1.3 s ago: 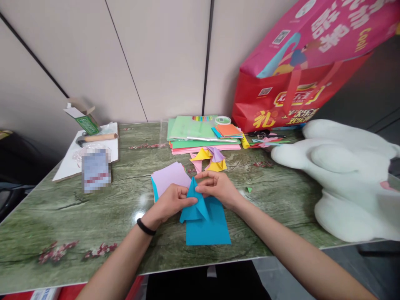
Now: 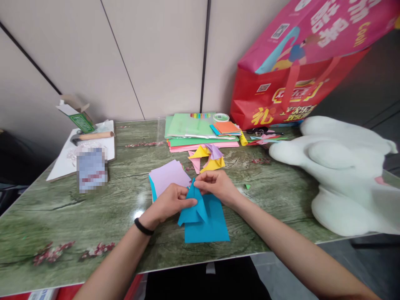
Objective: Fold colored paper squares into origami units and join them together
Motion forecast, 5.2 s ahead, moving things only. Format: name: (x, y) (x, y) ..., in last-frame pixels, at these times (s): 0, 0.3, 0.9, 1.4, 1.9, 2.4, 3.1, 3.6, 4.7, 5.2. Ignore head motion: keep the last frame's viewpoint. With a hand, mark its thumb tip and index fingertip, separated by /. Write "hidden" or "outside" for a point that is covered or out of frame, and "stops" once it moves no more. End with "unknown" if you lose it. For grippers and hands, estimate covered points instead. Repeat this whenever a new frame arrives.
folded blue origami paper: (194, 208) (193, 210) (195, 211) (193, 202) (194, 202) (195, 204) (198, 208) (195, 200) (188, 190) (194, 205)
left hand: (202, 202)/(182, 204) (202, 204)/(181, 203) (204, 206)/(184, 206) (199, 197)/(190, 202) (199, 197)/(195, 202) (200, 197)/(194, 204) (203, 202)/(194, 208) (200, 194)/(191, 201) (192, 185)/(183, 193) (200, 201)/(193, 205)
right hand: (193, 185)/(195, 184) (193, 186)/(199, 187) (193, 183)/(196, 185) (192, 188)/(197, 185) (191, 188)/(195, 186) (191, 185)/(195, 188) (194, 180)/(195, 186) (192, 183)/(195, 187) (190, 185)/(200, 192) (194, 177)/(194, 181)

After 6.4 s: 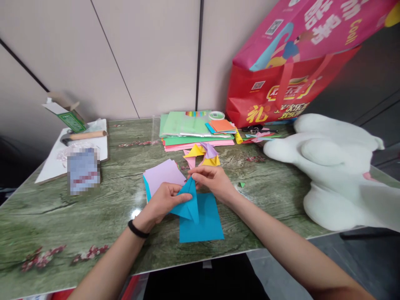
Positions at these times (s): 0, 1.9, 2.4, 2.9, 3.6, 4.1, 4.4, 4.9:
folded blue origami paper: (188, 204) (190, 187) (188, 177) (194, 172) (181, 185) (186, 182) (186, 181) (186, 178)
left hand: (196, 197)/(189, 202) (188, 185)/(187, 184) unknown
right hand: (192, 176)/(189, 174) (193, 172)/(197, 170) (197, 159)/(201, 157) (201, 160)/(202, 163) (188, 185)/(189, 181) (191, 183)/(190, 179) (194, 183)/(191, 181) (193, 185)/(190, 183)

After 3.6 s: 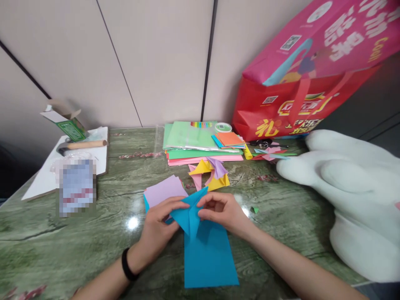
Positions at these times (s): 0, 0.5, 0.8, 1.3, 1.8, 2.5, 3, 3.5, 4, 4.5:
folded blue origami paper: (190, 212) (195, 208) (195, 207) (195, 204) (195, 202) (196, 203) (193, 210) (192, 208) (198, 206) (196, 214)
left hand: (184, 215)/(190, 208) (185, 217)/(191, 210) (186, 217)/(191, 211) (187, 216)/(191, 213) (190, 218)/(192, 215) (191, 215)/(188, 200) (201, 223)/(197, 224) (200, 222)/(198, 226) (201, 226)/(207, 221) (204, 226)/(199, 231)
right hand: (198, 213)/(199, 207) (202, 210)/(199, 204) (204, 210)/(202, 207) (203, 213)/(200, 210) (199, 214)/(205, 208) (199, 213)/(199, 207) (195, 218)/(201, 215) (196, 217)/(201, 213) (200, 206)/(207, 211) (195, 220)/(196, 209)

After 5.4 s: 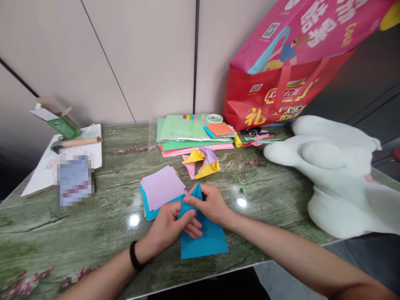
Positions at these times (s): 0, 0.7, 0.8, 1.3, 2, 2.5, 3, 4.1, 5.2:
folded blue origami paper: (191, 202) (184, 187) (184, 188) (185, 188) (183, 193) (183, 198) (182, 197) (181, 198) (185, 201)
left hand: (201, 212)/(196, 223) (190, 198)/(189, 205) (190, 199)/(190, 207) (185, 194)/(184, 212) (187, 200)/(190, 210) (188, 197)/(185, 207) (186, 196)/(186, 194) (184, 203)/(184, 187) (187, 206)/(192, 191)
right hand: (183, 199)/(191, 202) (189, 191)/(189, 188) (190, 189)/(187, 187) (191, 190)/(189, 187) (190, 193)/(188, 190) (188, 195)/(188, 186) (189, 193)/(189, 187) (190, 193)/(188, 194) (193, 185)/(197, 188)

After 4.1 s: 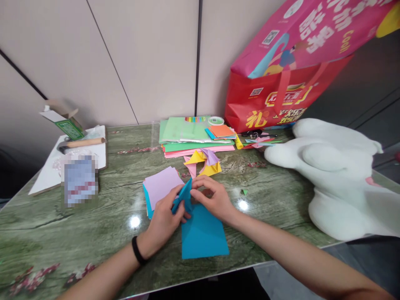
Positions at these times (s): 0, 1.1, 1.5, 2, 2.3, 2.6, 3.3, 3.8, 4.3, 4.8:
folded blue origami paper: (184, 197) (187, 200) (188, 201) (188, 201) (188, 202) (188, 201) (188, 203) (187, 205) (188, 206) (189, 209)
left hand: (186, 202)/(187, 187) (189, 205)/(194, 191) (192, 205)/(193, 192) (189, 199)/(187, 189) (186, 198)/(185, 188) (186, 198)/(185, 189) (186, 198)/(186, 195) (182, 194)/(182, 196) (185, 196)/(183, 199) (191, 204)/(196, 205)
right hand: (192, 192)/(190, 193) (195, 185)/(199, 188) (193, 189)/(196, 191) (191, 193)/(193, 193) (192, 193)/(196, 191) (192, 194)/(190, 191) (192, 199)/(189, 195) (190, 200)/(190, 196) (189, 199)/(191, 193) (190, 200)/(192, 198)

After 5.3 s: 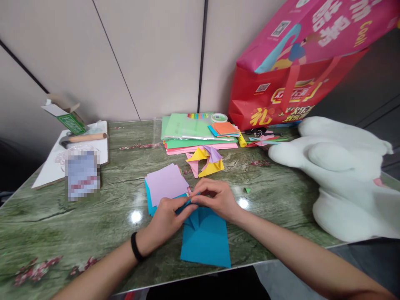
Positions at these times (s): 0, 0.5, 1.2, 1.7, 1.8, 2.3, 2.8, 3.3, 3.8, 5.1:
folded blue origami paper: (190, 212) (191, 218) (190, 219) (190, 216) (190, 216) (191, 207) (190, 199) (184, 195) (182, 197) (183, 206)
left hand: (195, 205)/(196, 210) (194, 206)/(183, 224) (195, 205)/(195, 217) (200, 209)/(195, 215) (200, 208)/(193, 215) (198, 203)/(192, 212) (192, 193)/(190, 205) (187, 190)/(181, 175) (187, 191)/(178, 175) (188, 192)/(183, 196)
right hand: (191, 199)/(191, 199) (190, 201)/(193, 205) (190, 198)/(195, 200) (190, 196)/(198, 199) (189, 196)/(199, 201) (190, 193)/(199, 200) (191, 190)/(199, 195) (190, 205)/(187, 183) (196, 188)/(191, 182) (196, 199)/(190, 195)

